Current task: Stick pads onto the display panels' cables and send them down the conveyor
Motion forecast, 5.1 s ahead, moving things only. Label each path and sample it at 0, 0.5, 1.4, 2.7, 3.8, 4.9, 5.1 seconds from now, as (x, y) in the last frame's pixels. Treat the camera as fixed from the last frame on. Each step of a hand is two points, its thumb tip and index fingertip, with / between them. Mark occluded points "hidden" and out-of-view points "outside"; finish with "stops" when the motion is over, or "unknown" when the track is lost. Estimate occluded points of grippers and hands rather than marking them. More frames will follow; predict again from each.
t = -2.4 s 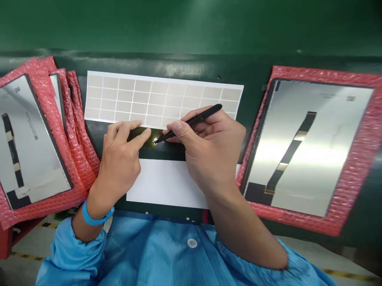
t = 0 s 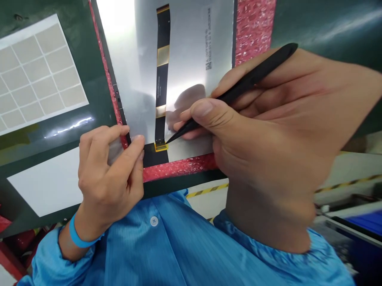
black tweezers: (233, 93) (230, 94) (236, 107) (58, 36) (216, 96) (214, 99) (214, 100)
small yellow tape piece: (161, 146) (161, 147) (153, 152) (153, 152) hidden hidden hidden
beige adhesive pad: hidden hidden hidden (56, 91) (162, 148) stops
left hand: (133, 155)/(145, 142) (137, 156)/(155, 151) (167, 182)/(161, 152) (63, 117)/(58, 91) (143, 160)/(139, 143) (145, 160)/(141, 146) (144, 159)/(143, 153)
right hand: (177, 103)/(198, 99) (176, 92)/(200, 101) (200, 90)/(226, 104) (22, 38)/(55, 26) (177, 98)/(201, 97) (175, 96)/(195, 100) (176, 96)/(194, 102)

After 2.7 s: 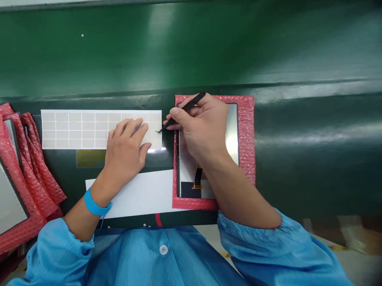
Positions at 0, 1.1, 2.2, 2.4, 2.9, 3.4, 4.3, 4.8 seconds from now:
black tweezers: (182, 112) (256, 160) (255, 161) (255, 162) (256, 162) (278, 167) (260, 179) (245, 171)
display panel on red bubble wrap: (212, 151) (212, 151) (212, 151) (212, 151) (212, 151) (212, 151) (206, 156) (96, 205)
beige adhesive pad: (155, 128) (211, 181) (211, 181) (210, 181) (209, 181) (208, 179) (187, 180) (78, 242)
left hand: (146, 142)/(149, 127) (196, 186)/(197, 173) (200, 186)/(198, 176) (199, 185)/(198, 181) (201, 190)/(202, 177) (205, 203)/(214, 177) (200, 134)/(182, 138) (51, 212)/(46, 166)
right hand: (165, 107)/(180, 108) (229, 154)/(247, 158) (229, 153)/(243, 159) (229, 153)/(242, 159) (231, 154)/(243, 159) (256, 152)/(267, 163) (248, 168)/(251, 168) unknown

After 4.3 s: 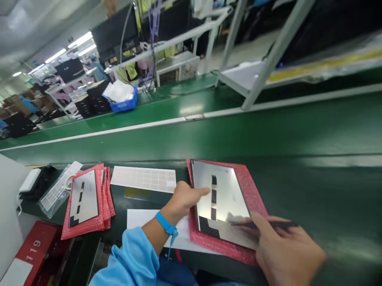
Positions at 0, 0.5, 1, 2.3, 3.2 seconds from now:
black tweezers: (266, 225) (237, 209) (213, 195) (161, 183) (176, 181)
display panel on red bubble wrap: (226, 205) (142, 193) (87, 201) (101, 186) (101, 186)
small yellow tape piece: hidden hidden hidden (150, 190) (166, 191)
beige adhesive pad: (213, 225) (131, 217) hidden hidden hidden
left hand: (210, 184)/(202, 188) (131, 187)/(128, 178) (84, 194)/(81, 195) (147, 200)/(150, 195) (148, 200)/(149, 193)

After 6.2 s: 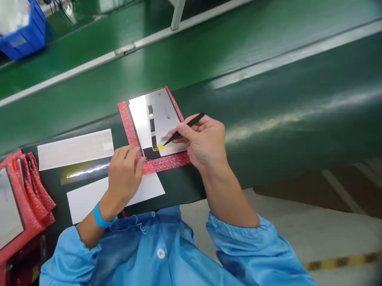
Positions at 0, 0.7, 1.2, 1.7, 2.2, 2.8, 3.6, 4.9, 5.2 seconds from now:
black tweezers: (184, 129) (174, 135) (171, 134) (171, 134) (172, 134) (180, 133) (182, 134) (124, 139) (123, 137)
small yellow tape piece: (160, 147) (160, 156) (157, 154) (157, 154) (160, 157) stops
left hand: (143, 159)/(143, 153) (154, 169)/(155, 151) (154, 168)/(152, 154) (154, 168)/(152, 154) (152, 168)/(155, 156) (150, 168)/(156, 162) (153, 173)/(157, 160) (111, 158)/(116, 152) (110, 157)/(114, 152)
right hand: (173, 123)/(184, 125) (163, 135)/(170, 137) (159, 135)/(167, 136) (159, 135)/(167, 137) (160, 134)/(170, 137) (167, 133)/(172, 135) (171, 132)/(177, 135) (114, 140)/(124, 138) (113, 135)/(127, 134)

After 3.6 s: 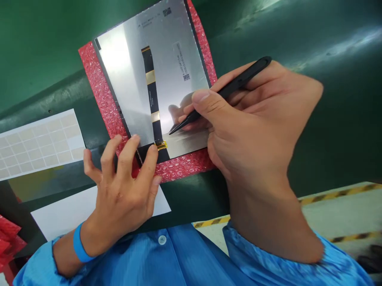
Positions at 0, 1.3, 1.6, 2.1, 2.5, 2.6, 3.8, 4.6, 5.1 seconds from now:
black tweezers: (220, 95) (90, 117) (81, 115) (205, 88) (197, 91) (198, 90) (193, 92) (196, 92) (198, 92)
beige adhesive pad: (78, 154) (86, 150) (80, 152) (173, 143) (164, 146) (164, 146) (164, 146) (165, 146) (168, 147)
left hand: (151, 173)/(156, 150) (78, 152)/(85, 140) (76, 150)/(82, 140) (140, 162)/(140, 150) (146, 164)/(145, 151) (146, 164)/(145, 150) (144, 164)/(146, 151) (147, 165)/(150, 153) (144, 163)/(157, 148)
right hand: (190, 93)/(205, 99) (72, 122)/(90, 115) (51, 114)/(92, 106) (178, 88)/(200, 86) (171, 98)/(187, 95) (171, 100)/(187, 96) (170, 99)/(185, 100) stops

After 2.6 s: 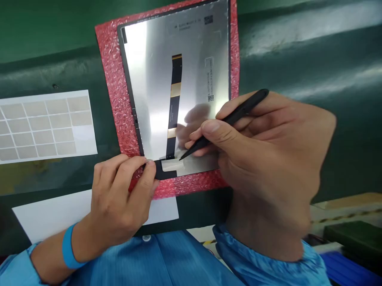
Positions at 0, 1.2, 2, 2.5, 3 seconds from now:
black tweezers: (224, 124) (221, 126) (222, 125) (223, 125) (245, 119)
left hand: (149, 177)/(153, 165) (147, 176)/(154, 166) (150, 178)/(157, 169) (147, 176)/(164, 164) (164, 186)/(167, 161)
right hand: (193, 124)/(211, 126) (193, 124)/(210, 130) (189, 123)/(203, 128) (190, 123)/(204, 127) (215, 111)/(231, 121)

